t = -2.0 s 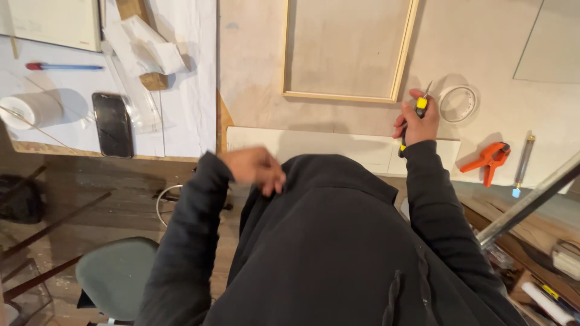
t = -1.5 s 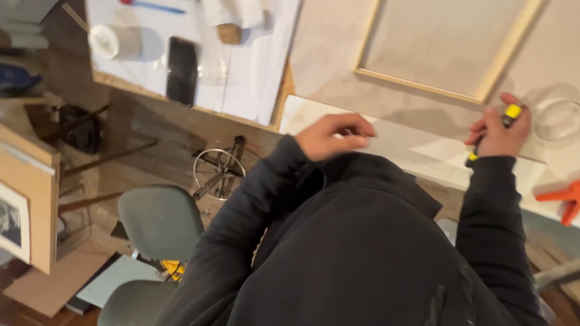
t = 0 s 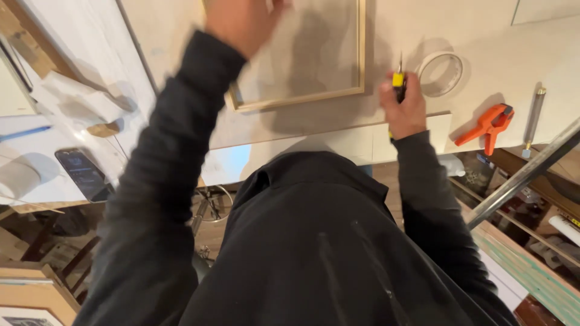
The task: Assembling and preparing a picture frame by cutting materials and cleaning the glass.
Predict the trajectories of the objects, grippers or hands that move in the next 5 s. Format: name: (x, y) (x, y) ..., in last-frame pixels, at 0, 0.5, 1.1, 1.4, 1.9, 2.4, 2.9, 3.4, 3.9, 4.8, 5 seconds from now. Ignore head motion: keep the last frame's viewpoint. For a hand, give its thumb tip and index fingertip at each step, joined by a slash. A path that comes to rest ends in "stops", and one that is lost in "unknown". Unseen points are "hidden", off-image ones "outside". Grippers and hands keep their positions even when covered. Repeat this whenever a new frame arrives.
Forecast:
yellow and black utility knife: (398, 93) (373, 74) (371, 73) (395, 59) (368, 69) (373, 118) (401, 177) (410, 171) stops
long thin white strip: hidden (330, 83) (300, 75) (306, 74) (300, 79) (305, 123) (311, 135) (363, 135) hidden hidden hidden
left hand: (289, 24)/(284, 17) (314, 87)/(322, 76) (316, 80)/(321, 73) (283, 74)/(281, 75) (253, 89)/(247, 92) (255, 122)/(246, 127) (259, 144)/(252, 145) (351, 136)/(359, 132) (412, 132)/(434, 127) (409, 135)/(432, 132) (408, 136)/(430, 134)
right hand: (387, 87)/(391, 78) (360, 88)/(356, 73) (358, 85)/(357, 71) (380, 72)/(391, 55) (367, 71)/(373, 64) (369, 116)/(374, 110) (408, 155)/(404, 155) (423, 151)/(415, 153) (430, 148)/(419, 149) stops

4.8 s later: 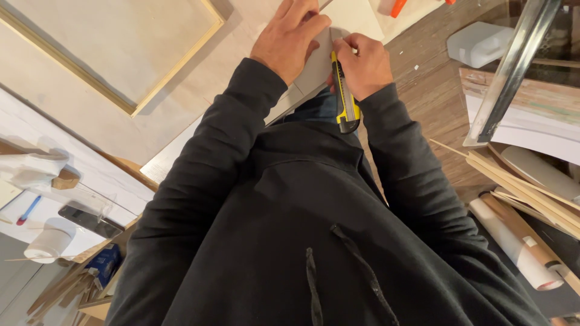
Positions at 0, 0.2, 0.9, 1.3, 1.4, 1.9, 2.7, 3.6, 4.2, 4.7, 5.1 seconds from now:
yellow and black utility knife: (343, 88) (344, 87) (334, 90) (330, 76) (332, 75) (303, 82) (326, 99) (240, 115) (288, 80) (296, 115) (329, 130)
long thin white strip: hidden hidden hidden hidden hidden (249, 98) (247, 95) (215, 122) stops
small white strip offcut: hidden hidden hidden (309, 54) (310, 52) (294, 81) (296, 52) (223, 120) (264, 93) (267, 134) (305, 129)
left hand: (311, 45)/(322, 25) (313, 46)/(324, 28) (312, 48)/(325, 29) (283, 84)/(297, 60) (272, 93)/(273, 71) (224, 128)/(219, 126) (227, 123)/(225, 120) (243, 137)/(240, 133) (247, 130)/(245, 127) (253, 131)/(251, 127) (259, 131)/(259, 128)
right hand: (338, 42)/(334, 55) (338, 41)/(335, 55) (332, 48)/(333, 57) (320, 71)/(324, 70) (321, 69)/(324, 70) (305, 80)/(305, 74) (314, 65)/(315, 74) (243, 116)/(231, 110) (283, 78)/(260, 89) (281, 108)/(272, 121) (316, 132)/(314, 123)

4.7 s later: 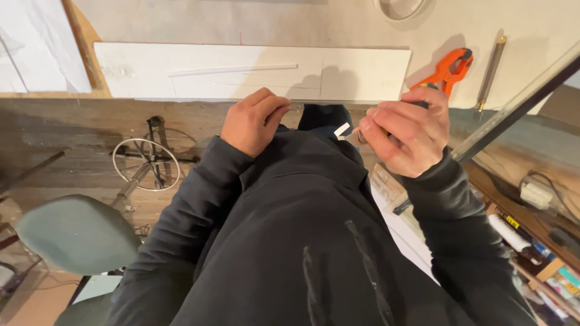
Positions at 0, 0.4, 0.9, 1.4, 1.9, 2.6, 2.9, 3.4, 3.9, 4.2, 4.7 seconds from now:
yellow and black utility knife: (388, 134) (383, 158) (372, 160) (375, 151) (376, 152) (355, 120) (336, 108) (292, 70) (285, 50) (291, 49) (275, 49)
small white strip offcut: (342, 130) (362, 144) (360, 144) (360, 128) (359, 128) (334, 100) (290, 79) (243, 64) (242, 53) (250, 53) (244, 52)
left hand: (287, 109)/(287, 105) (288, 113)/(289, 109) (288, 119)/(289, 117) (288, 120)/(289, 117) (354, 128)/(369, 104) (267, 105)/(268, 90) (241, 114)/(237, 101) (230, 110)/(221, 94) (225, 100)/(212, 75) (220, 100)/(212, 71) (223, 97)/(223, 71)
right hand: (367, 117)/(365, 125) (366, 152)/(378, 145) (360, 153)/(375, 147) (361, 143)/(373, 137) (361, 141)/(370, 135) (350, 106)/(350, 107) (306, 78)/(310, 91) (253, 57)/(267, 63) (248, 47)/(265, 50) (254, 44)/(271, 50) (249, 44)/(268, 50)

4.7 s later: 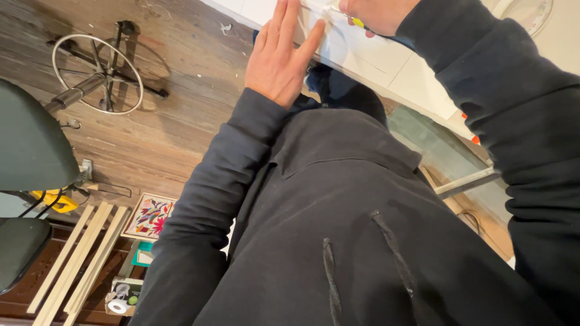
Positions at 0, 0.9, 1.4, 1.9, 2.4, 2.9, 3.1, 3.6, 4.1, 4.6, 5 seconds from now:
yellow and black utility knife: (362, 24) (361, 25) (365, 23) (357, 28) (365, 83) (379, 96) (379, 98) (374, 102) (347, 88) (338, 84) (337, 78)
long thin white strip: (308, 7) (308, 7) (308, 7) (308, 7) (308, 7) (308, 7) (308, 7) (308, 7) (294, 42) stops
small white strip offcut: (328, 9) (331, 10) (330, 7) (325, 13) (338, 53) (354, 68) (352, 69) (333, 52) hidden hidden hidden
left hand: (295, 50)/(316, 23) (292, 48)/(324, 11) (295, 47)/(325, 13) (282, 54)/(306, 17) (331, 54)/(329, 39) (349, 72)/(350, 46) (346, 67)/(344, 60) (324, 48)/(323, 45) (277, 84)/(273, 84) (286, 81)/(279, 82) (288, 82)/(282, 82)
right hand: (340, 4)/(353, 22) (343, 4)/(354, 22) (345, 3)/(354, 16) (343, 12)/(352, 19) (359, 68)/(361, 68) (369, 74)/(372, 78) (368, 75)/(371, 79) (368, 79)/(363, 82) (340, 70)/(341, 81) (332, 62)/(336, 78) (332, 62)/(338, 73)

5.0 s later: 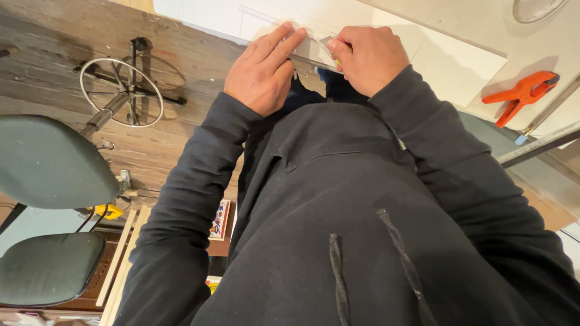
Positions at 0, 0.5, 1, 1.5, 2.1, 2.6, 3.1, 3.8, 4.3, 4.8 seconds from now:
yellow and black utility knife: (335, 57) (339, 46) (382, 27) (435, 3) stops
long thin white strip: (295, 29) (297, 33) (296, 33) (307, 41) (312, 30) outside outside outside outside outside
left hand: (287, 70)/(281, 71) (288, 73)/(285, 73) (291, 67)/(291, 58) (288, 74)/(285, 74) outside outside outside outside outside outside
right hand: (330, 42)/(338, 52) (329, 43)/(338, 51) (356, 38)/(367, 46) (368, 63)/(372, 56) (378, 64)/(384, 65) outside outside outside outside outside

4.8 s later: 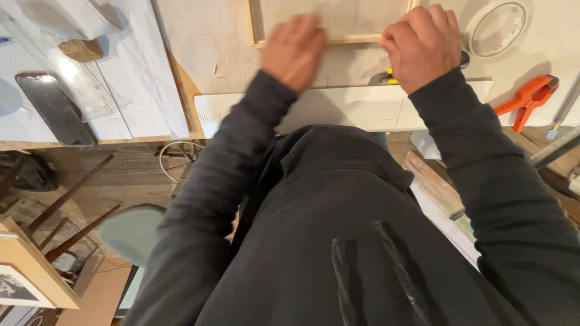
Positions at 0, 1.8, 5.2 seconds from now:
wooden picture frame: (332, 16) outside outside
left hand: (322, 44)/(320, 38) outside (284, 45)/(297, 54)
right hand: (392, 46)/(393, 42) (341, 47)/(338, 43) unknown

